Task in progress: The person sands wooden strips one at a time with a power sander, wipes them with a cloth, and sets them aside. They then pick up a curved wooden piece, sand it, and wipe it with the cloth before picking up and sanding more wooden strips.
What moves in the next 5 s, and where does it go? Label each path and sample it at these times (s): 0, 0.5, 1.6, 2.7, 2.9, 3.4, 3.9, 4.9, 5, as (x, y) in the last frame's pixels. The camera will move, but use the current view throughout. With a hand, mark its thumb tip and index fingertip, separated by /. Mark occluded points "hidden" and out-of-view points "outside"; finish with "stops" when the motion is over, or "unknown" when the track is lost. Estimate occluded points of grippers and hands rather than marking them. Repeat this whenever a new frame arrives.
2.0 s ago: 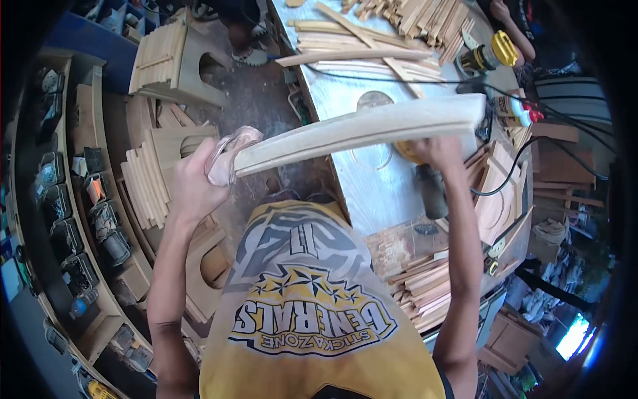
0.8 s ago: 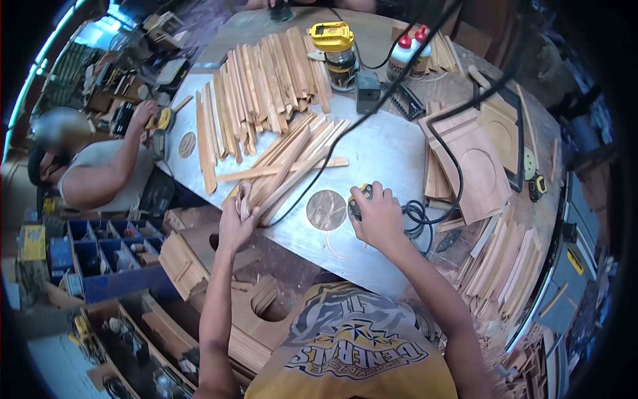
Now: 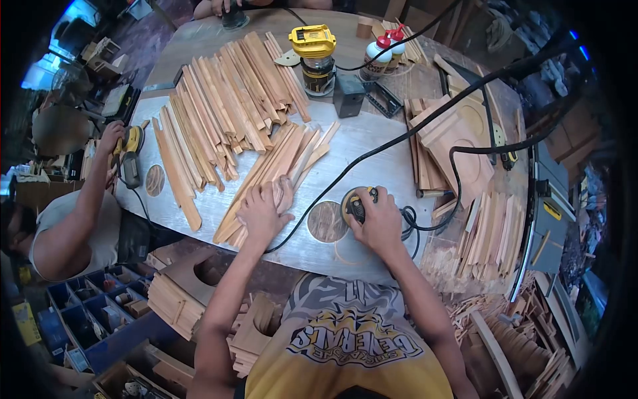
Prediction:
pale wooden strip: (291, 183) (285, 186) hidden hidden hidden hidden hidden (277, 205) (277, 205)
pinkish wiping cloth: (283, 193) (276, 192) (228, 248) (278, 268) (295, 264) (346, 223) (337, 230) stops
yellow and black orbital sander: (362, 206) (364, 208) (367, 209) (383, 211) stops
left hand: (287, 208)/(270, 180) (279, 203)/(270, 177) (231, 235)/(231, 182) (296, 230)/(311, 189) (310, 231)/(326, 196) (328, 253)/(344, 238) (342, 264)/(355, 254) (384, 321)/(378, 325) (385, 310)/(378, 315)
right hand: (354, 214)/(358, 190) (358, 220)/(360, 193) (357, 222)/(359, 193) (309, 287)/(324, 219) (319, 276)/(342, 205) (323, 244)/(328, 228) (337, 293)/(334, 279) (377, 305)/(357, 305) (394, 305)/(369, 304)

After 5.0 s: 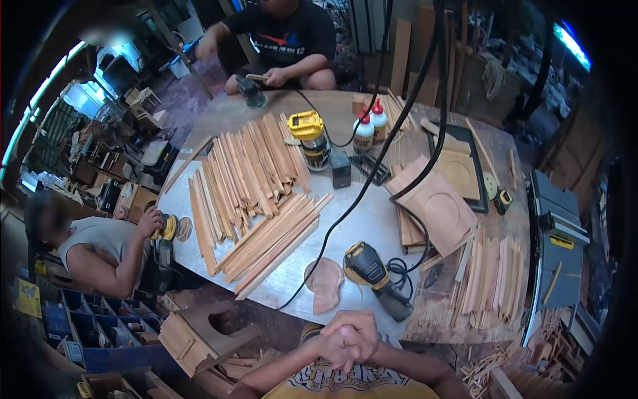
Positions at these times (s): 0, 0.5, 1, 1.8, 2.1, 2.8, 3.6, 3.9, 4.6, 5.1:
left hand: (346, 339)/(347, 349) (360, 351)/(365, 333) (355, 339)/(368, 339) (257, 273)/(291, 244) (283, 280)/(324, 265) (361, 307)/(371, 316) (380, 329)/(376, 321) (343, 319)/(332, 282) (271, 235)/(266, 240) (322, 277)/(313, 279)
right hand: (343, 327)/(328, 329) (336, 317)/(339, 321) (333, 365)/(341, 375) (336, 294)/(336, 279) (313, 290)/(312, 277) (363, 312)/(322, 299) (378, 281)/(366, 283) (371, 282)/(368, 277) (317, 290)/(321, 289) (340, 285)/(339, 284)

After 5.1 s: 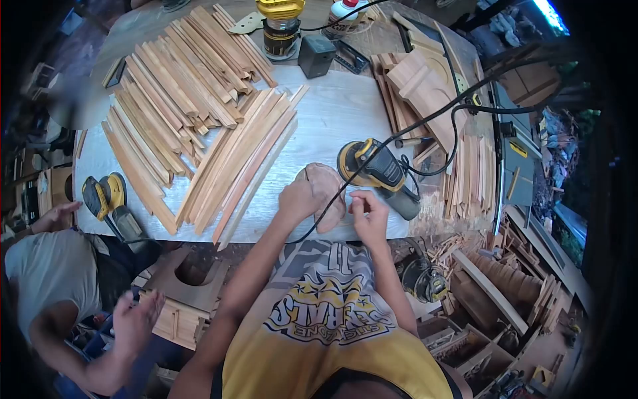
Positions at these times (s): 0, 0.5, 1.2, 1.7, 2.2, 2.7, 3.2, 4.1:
pinkish wiping cloth: (325, 195) (284, 191) (300, 225) (289, 256) (294, 251) (262, 198) (166, 174) (260, 182)
left hand: (320, 188)/(306, 193) (260, 200)/(255, 189) (290, 249)/(250, 200) (284, 241)/(257, 225) (258, 241)/(267, 210) (283, 203)/(264, 187) (147, 177)/(182, 145) (236, 157)/(266, 146)
right hand: (354, 195)/(351, 194) (341, 222)/(339, 208) (304, 244)/(301, 239) (306, 243)/(301, 202) (281, 233)/(271, 217) (260, 189)/(263, 189) (216, 99)/(234, 98) (270, 185)/(277, 193)

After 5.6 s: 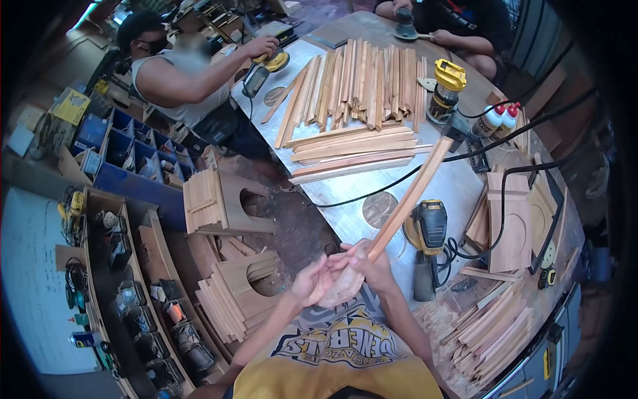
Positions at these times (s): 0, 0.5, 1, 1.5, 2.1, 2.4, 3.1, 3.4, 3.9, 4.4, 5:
pinkish wiping cloth: (345, 283) (348, 291) (340, 291) (345, 268) (352, 271) (352, 267) hidden hidden hidden hidden hidden
orange-brown wooden strip: (407, 202) (429, 202) (428, 186) (421, 174) (411, 208) (407, 216) (280, 261) (273, 266) (261, 296) (283, 270) (287, 272)
left hand: (326, 251)/(353, 252) (345, 288)/(358, 276) (337, 301)/(368, 292) (352, 281)/(361, 258) (354, 284)/(354, 267) (341, 290)/(343, 265) (263, 219)/(309, 200) (272, 224)/(326, 211) (253, 226)/(305, 202) (281, 226)/(326, 217) (297, 223)/(338, 218)
right hand: (348, 259)/(346, 255) (344, 272)/(348, 264) (335, 269)/(337, 259) (331, 247)/(334, 237) (352, 249)/(354, 249) (362, 235)/(357, 251) (321, 280)/(317, 231) (314, 291)/(307, 240) (315, 303)/(302, 257) (321, 295)/(313, 246) (328, 292)/(323, 244)

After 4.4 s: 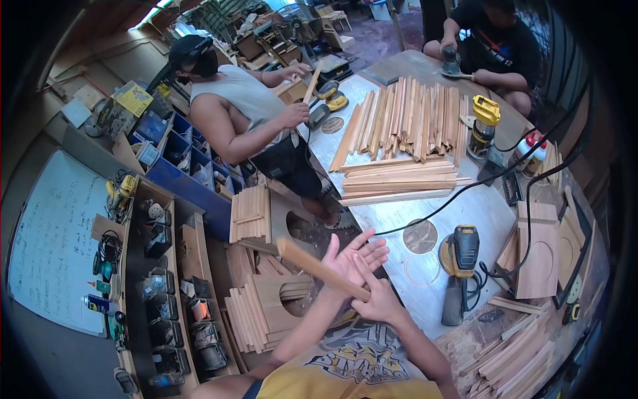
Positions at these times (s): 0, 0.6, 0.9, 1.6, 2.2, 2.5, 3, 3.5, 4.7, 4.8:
pinkish wiping cloth: hidden hidden hidden hidden (394, 314) (402, 321) (401, 314) (397, 300) (355, 324) (354, 318)
orange-brown wooden strip: (324, 271) (328, 273) (330, 269) (408, 245) (470, 286) (478, 306) (479, 286) (470, 287) (420, 275) (416, 269)
left hand: (329, 231)/(371, 226) (344, 231)/(381, 229) (343, 233)/(380, 230) (375, 290)/(380, 285) (399, 325)/(400, 313) (406, 332)/(411, 318) (407, 325)/(413, 310) (409, 303)/(403, 297) (360, 332)/(360, 322) (361, 322)/(360, 307)
right hand: (355, 301)/(356, 253) (362, 299)/(365, 252) (360, 297)/(362, 253) (387, 283)/(386, 268) (424, 292)/(425, 280) (455, 300)/(446, 295) (451, 287)/(435, 292) (435, 275)/(423, 290) (378, 278)/(373, 294) (369, 273)/(366, 289)

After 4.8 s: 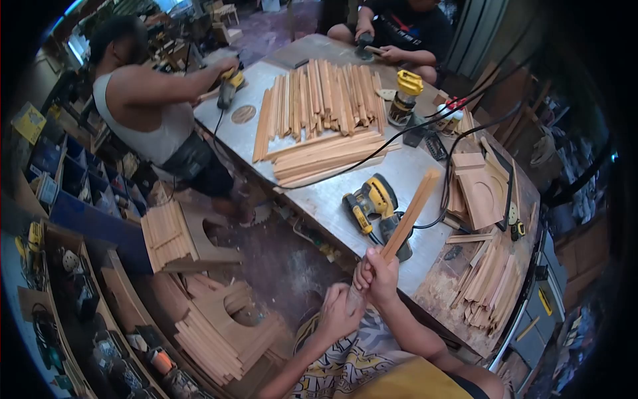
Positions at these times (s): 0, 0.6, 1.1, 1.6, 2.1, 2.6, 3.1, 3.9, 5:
pinkish wiping cloth: (354, 298) (334, 291) (322, 286) (318, 293) (352, 282) (360, 271) (362, 271) (364, 273) (359, 281)
yellow and black orbital sander: (371, 204) (371, 204) (372, 199) (381, 192) (428, 224) (432, 225) (386, 251) (401, 236) (418, 214)
orange-brown wooden strip: (404, 227) (350, 193) (309, 232) (328, 243) (381, 247) (385, 240) (398, 219) (377, 258) (386, 251)
left hand: (364, 298)/(354, 285) (340, 262)/(334, 264) (336, 277)/(324, 277) (323, 293)/(318, 294) (355, 289)/(348, 289) (354, 280)/(351, 280) (356, 284)/(354, 283) (356, 284)/(355, 280) (349, 289)/(347, 289)
right hand: (369, 245)/(369, 263) (331, 208)/(338, 226) (343, 217)/(343, 208) (369, 220)/(363, 186) (426, 225)/(434, 197) (431, 225)/(431, 199) (386, 261)/(376, 239) (397, 242)/(390, 223) (409, 213)/(409, 192)

